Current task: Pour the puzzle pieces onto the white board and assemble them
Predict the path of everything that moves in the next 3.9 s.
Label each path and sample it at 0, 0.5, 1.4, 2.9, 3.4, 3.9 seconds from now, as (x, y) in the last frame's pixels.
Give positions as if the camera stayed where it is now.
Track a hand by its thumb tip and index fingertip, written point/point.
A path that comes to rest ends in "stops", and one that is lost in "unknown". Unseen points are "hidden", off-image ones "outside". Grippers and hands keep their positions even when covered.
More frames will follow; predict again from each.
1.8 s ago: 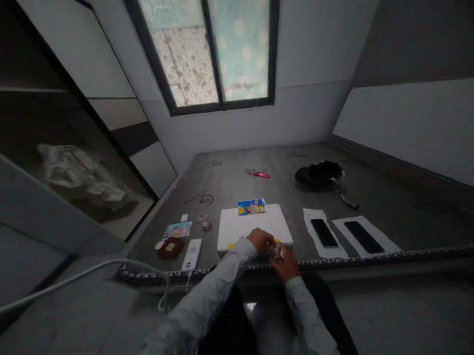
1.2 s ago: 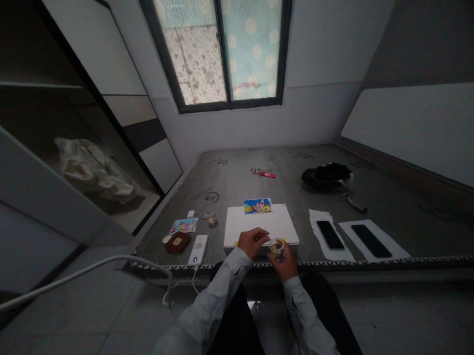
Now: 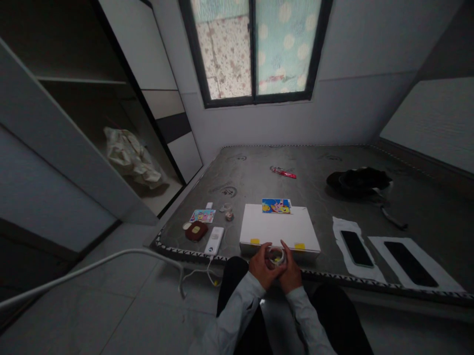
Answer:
clear jar with yellowish puzzle pieces: (276, 257) (230, 212) (239, 212) (240, 216) stops
blue cartoon picture card: (276, 206) (276, 206) (276, 206) (241, 201) stops
left hand: (285, 269)/(274, 246) (234, 215)/(227, 205) (239, 217)/(237, 206) (234, 195)/(230, 193) (205, 206)/(202, 207) (230, 218)/(228, 209)
right hand: (272, 262)/(280, 242) (280, 257)/(282, 249) (288, 254)/(286, 251) (289, 250)/(287, 248) (288, 251)/(286, 249) (284, 250)/(283, 249)

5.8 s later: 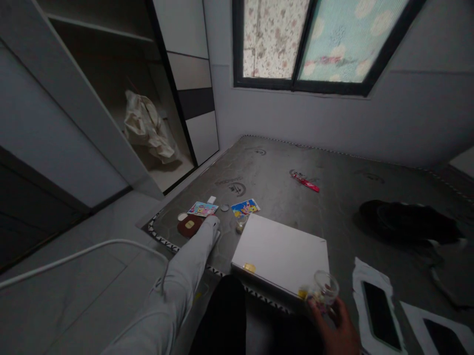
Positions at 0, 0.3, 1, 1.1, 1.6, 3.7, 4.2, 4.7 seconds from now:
clear plastic jar: (323, 291) (324, 292) (348, 327) (354, 336) (343, 331) (329, 307) (327, 305) (328, 302)
pastel cartoon picture card: hidden (215, 213) (280, 251) (281, 252) (290, 240) stops

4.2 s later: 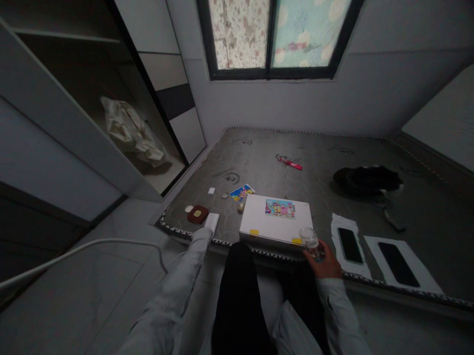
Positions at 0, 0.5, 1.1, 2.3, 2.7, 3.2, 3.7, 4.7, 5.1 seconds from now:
clear plastic jar: (310, 242) (311, 241) (292, 232) (285, 227) (284, 226) (279, 223) (282, 222) (288, 222) (288, 221)
left hand: (218, 236)/(211, 234) (217, 246)/(216, 242) (267, 255)/(273, 240) stops
right hand: (306, 250)/(317, 240) (307, 249)/(317, 238) (302, 242)/(298, 227) (296, 233)/(288, 220) (297, 233)/(287, 219) (290, 225)/(282, 216) (290, 222)/(283, 216) (292, 218)/(289, 216) (292, 215)/(288, 214)

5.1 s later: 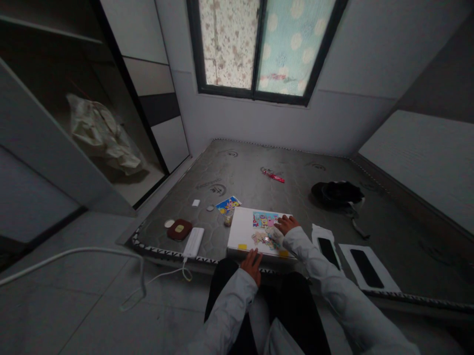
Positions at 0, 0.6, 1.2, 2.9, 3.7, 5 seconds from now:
clear plastic jar: (276, 234) (281, 234) (284, 234) (217, 230) stops
left hand: (256, 274)/(261, 254) (256, 274)/(261, 254) (257, 275)/(262, 255) (220, 234)/(212, 227) (255, 228)/(257, 223) (245, 238)/(245, 234)
right hand: (280, 227)/(275, 227) (287, 226)/(279, 224) (282, 247)/(286, 233) (289, 281)/(287, 280) (292, 279)/(288, 281) (293, 280)/(289, 283)

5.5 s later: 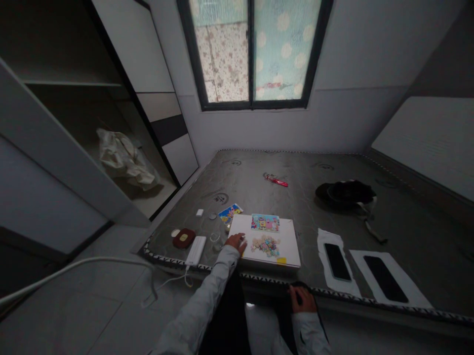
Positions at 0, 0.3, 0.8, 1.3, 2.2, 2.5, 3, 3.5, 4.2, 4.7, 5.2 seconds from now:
left hand: (244, 244)/(245, 236) (244, 244)/(245, 235) (245, 244)/(245, 234) (246, 245)/(246, 234) (244, 248)/(246, 247) (238, 241)/(239, 241) (254, 253)/(252, 246) (245, 246)/(244, 242) (251, 247)/(250, 240) (249, 242)/(249, 242) unknown

